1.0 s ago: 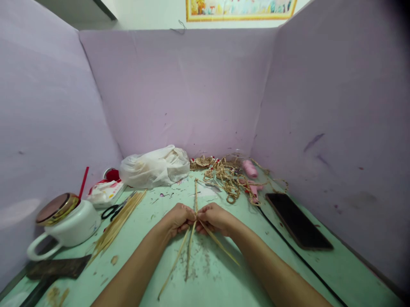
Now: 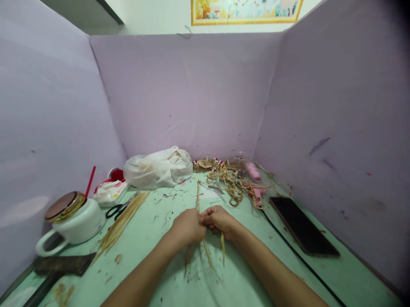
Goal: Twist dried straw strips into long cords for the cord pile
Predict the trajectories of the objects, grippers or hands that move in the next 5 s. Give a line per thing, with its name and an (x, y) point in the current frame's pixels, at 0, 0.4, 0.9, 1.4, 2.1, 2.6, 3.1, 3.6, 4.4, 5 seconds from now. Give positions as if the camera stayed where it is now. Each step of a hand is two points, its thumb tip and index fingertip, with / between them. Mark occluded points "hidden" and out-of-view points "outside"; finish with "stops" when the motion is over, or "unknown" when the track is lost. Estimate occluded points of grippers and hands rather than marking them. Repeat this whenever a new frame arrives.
braided straw cord: (198, 210) (199, 212) (199, 212) (199, 215) (196, 218) (198, 217) stops
dried straw strip: hidden hidden hidden hidden hidden hidden hidden (153, 220) (130, 237) (130, 237)
dried straw strip: hidden hidden hidden hidden hidden hidden hidden hidden (149, 186) (166, 265)
left hand: (200, 224)/(199, 231) (200, 222)/(201, 225) (199, 223)/(197, 224) (198, 222)/(194, 223) (175, 211)/(174, 213) (138, 204)/(140, 203) unknown

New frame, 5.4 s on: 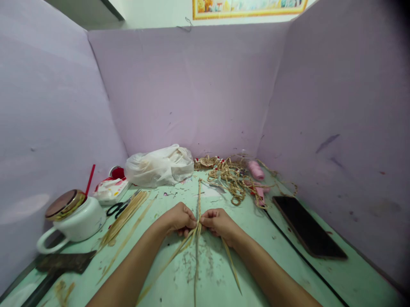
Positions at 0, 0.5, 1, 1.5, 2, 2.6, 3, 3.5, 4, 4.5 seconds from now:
dried straw strip: (168, 263) (180, 266) (209, 269) (224, 266) (241, 265) (230, 271) hidden hidden hidden hidden
right hand: (200, 220)/(202, 223) (199, 220)/(201, 222) (202, 220)/(203, 222) (203, 220)/(205, 223) (203, 223)/(203, 224) (207, 226)/(208, 229) (199, 234)/(198, 237) (199, 226)/(200, 230) (200, 230)/(205, 235) (203, 232)/(205, 235)

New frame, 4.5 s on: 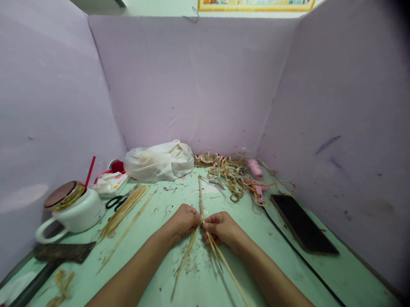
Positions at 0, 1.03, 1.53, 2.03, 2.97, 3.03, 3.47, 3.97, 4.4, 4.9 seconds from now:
left hand: (202, 223)/(200, 224) (200, 220)/(199, 221) (196, 223)/(197, 225) (207, 232)/(204, 234) (201, 224)/(199, 223) (202, 223)/(198, 224) (201, 224)/(198, 224) (202, 223)/(197, 224) (198, 224)/(196, 226) unknown
right hand: (202, 227)/(204, 230) (203, 214)/(200, 209) (202, 219)/(203, 222) (203, 221)/(203, 222) (208, 226)/(208, 232) (208, 228)/(207, 234) (206, 220)/(206, 224) (203, 221)/(201, 224) (203, 223)/(204, 225) (205, 225)/(204, 224)

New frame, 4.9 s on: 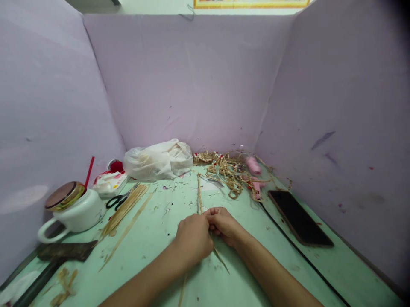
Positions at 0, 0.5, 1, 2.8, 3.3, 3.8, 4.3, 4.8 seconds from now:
right hand: (205, 221)/(204, 220) (204, 222)/(203, 222) (206, 227)/(205, 232) (206, 222)/(206, 222) (203, 220)/(206, 224) (207, 225)/(206, 230) (205, 217)/(207, 225) (200, 224)/(205, 226)

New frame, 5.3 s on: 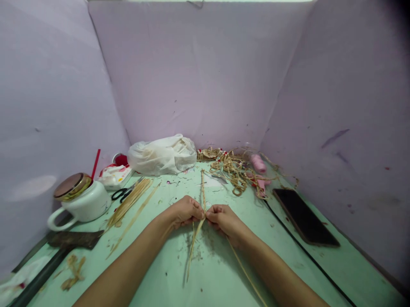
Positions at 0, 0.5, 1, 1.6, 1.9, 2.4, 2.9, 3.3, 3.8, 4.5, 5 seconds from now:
dried straw strip: (134, 219) (140, 215) (145, 211) (172, 240) (172, 250) (191, 260) (204, 259) (239, 260) hidden hidden hidden
left hand: (202, 218)/(201, 220) (162, 191)/(165, 191) (163, 196)/(160, 197) (197, 221)/(196, 220) (199, 219)/(198, 222) (202, 221)/(197, 221) (206, 221)/(198, 221) (203, 220)/(202, 221) (203, 221)/(198, 219) (201, 223)/(197, 223) (201, 224)/(196, 224)
right hand: (205, 217)/(208, 219) (201, 218)/(205, 223) (201, 217)/(205, 223) (202, 217)/(204, 221) (202, 217)/(204, 220) (203, 217)/(205, 219) (204, 216)/(206, 217) (204, 218)/(207, 224) (208, 220)/(210, 224) (206, 230)/(201, 234) (204, 225)/(201, 225)

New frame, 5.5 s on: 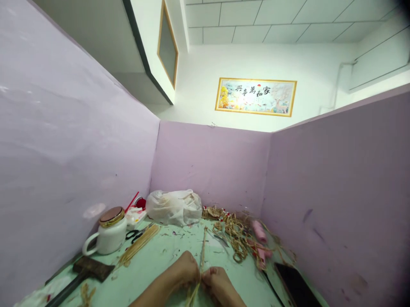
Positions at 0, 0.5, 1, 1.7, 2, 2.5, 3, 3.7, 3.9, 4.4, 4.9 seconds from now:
dried straw strip: hidden hidden hidden hidden (156, 278) (124, 296) outside outside outside outside (165, 288)
left hand: (197, 280)/(196, 277) (195, 276)/(195, 273) (151, 238)/(154, 238) (149, 239)/(149, 238) (161, 258)/(160, 259) (185, 274)/(185, 277) (197, 277)/(196, 282) (201, 277)/(194, 287) (201, 279)/(190, 280) (192, 279)/(194, 285) (199, 272)/(196, 283)

